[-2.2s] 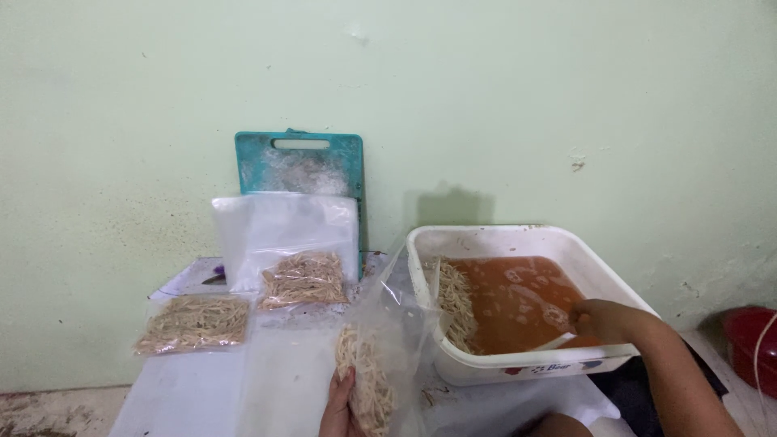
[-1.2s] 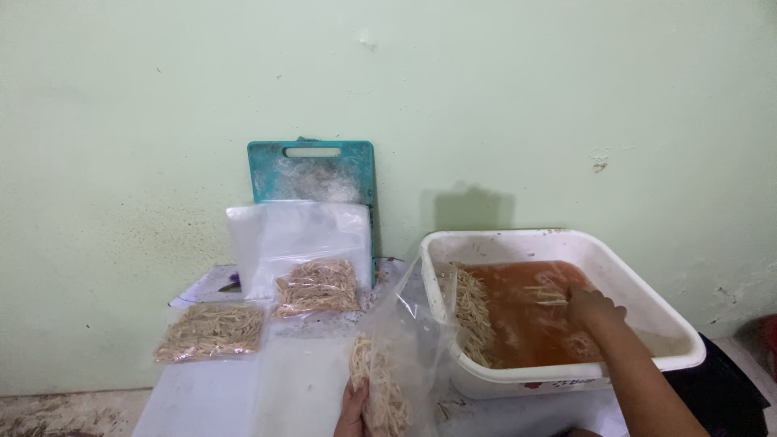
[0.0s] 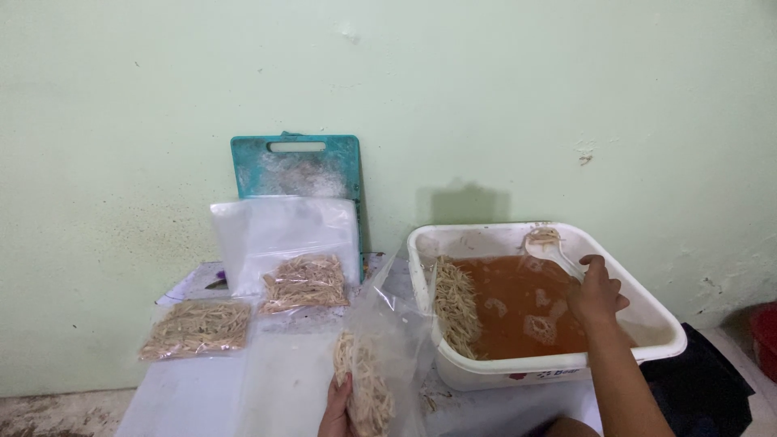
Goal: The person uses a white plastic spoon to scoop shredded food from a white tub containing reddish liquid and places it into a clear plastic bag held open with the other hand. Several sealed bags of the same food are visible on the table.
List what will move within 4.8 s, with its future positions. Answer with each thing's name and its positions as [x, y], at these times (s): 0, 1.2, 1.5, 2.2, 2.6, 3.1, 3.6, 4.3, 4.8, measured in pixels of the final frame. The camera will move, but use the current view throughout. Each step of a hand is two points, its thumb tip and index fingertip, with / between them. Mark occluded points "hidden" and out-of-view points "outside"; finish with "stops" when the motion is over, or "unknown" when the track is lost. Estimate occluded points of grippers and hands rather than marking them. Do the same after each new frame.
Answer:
white plastic spoon: [559, 256] [541, 253] [545, 252] [543, 255] [541, 256] [543, 250] [532, 269] [531, 259] [410, 320]
right hand: [577, 291]/[583, 264] [565, 280]/[567, 264] [568, 279]/[570, 264] [564, 277]/[570, 267] [564, 279]/[568, 267] [564, 275]/[571, 267] [554, 280]/[563, 275] [589, 282]/[583, 253] [443, 308]/[439, 300]

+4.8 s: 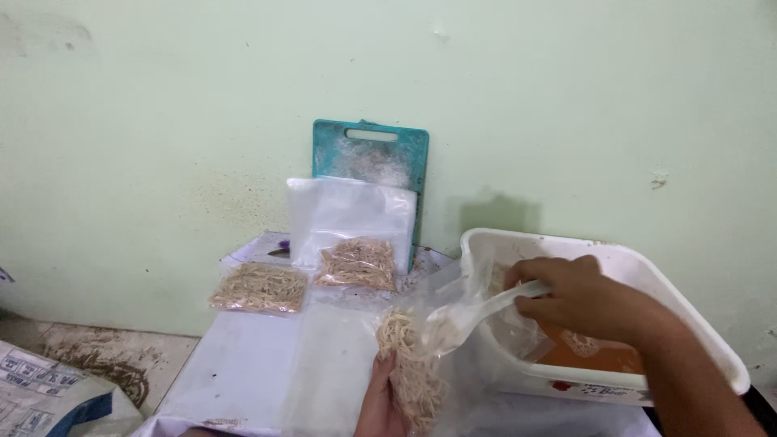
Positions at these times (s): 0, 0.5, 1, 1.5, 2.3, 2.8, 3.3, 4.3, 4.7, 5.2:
white plastic spoon: [482, 311] [472, 321] [470, 327] [509, 306] [566, 293] [636, 268] [553, 297] [489, 344] [482, 341] [474, 342]
right hand: [520, 304]/[512, 297] [520, 316]/[496, 299] [514, 320]/[505, 305] [558, 307]/[547, 297] [636, 315]/[613, 303] [688, 317]/[683, 295] [599, 316]/[584, 299] [534, 339]/[517, 329] [530, 334]/[511, 318] [519, 333]/[516, 318]

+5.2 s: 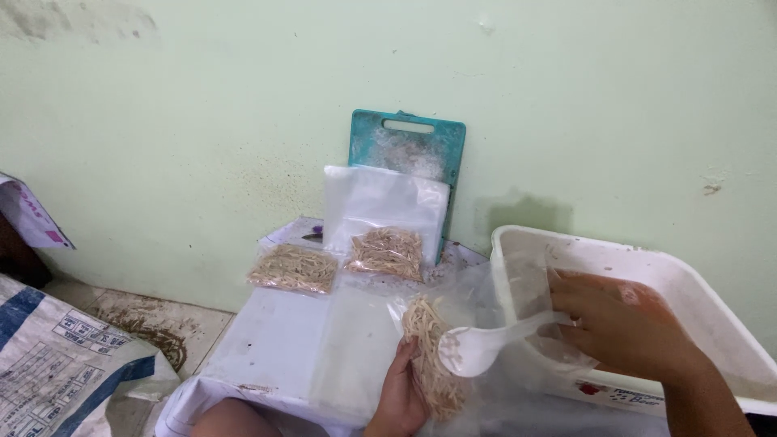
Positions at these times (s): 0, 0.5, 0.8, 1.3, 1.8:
white plastic spoon: [503, 336] [543, 319] [659, 303] [614, 327] [657, 327]
left hand: [414, 342]/[425, 329] [417, 343]/[430, 330] [427, 351]/[428, 334] [426, 345]/[428, 336] [420, 349]/[425, 338]
right hand: [551, 331]/[548, 315] [594, 324]/[578, 298] [734, 334]/[718, 307] [646, 338]/[659, 331] [716, 340]/[714, 349]

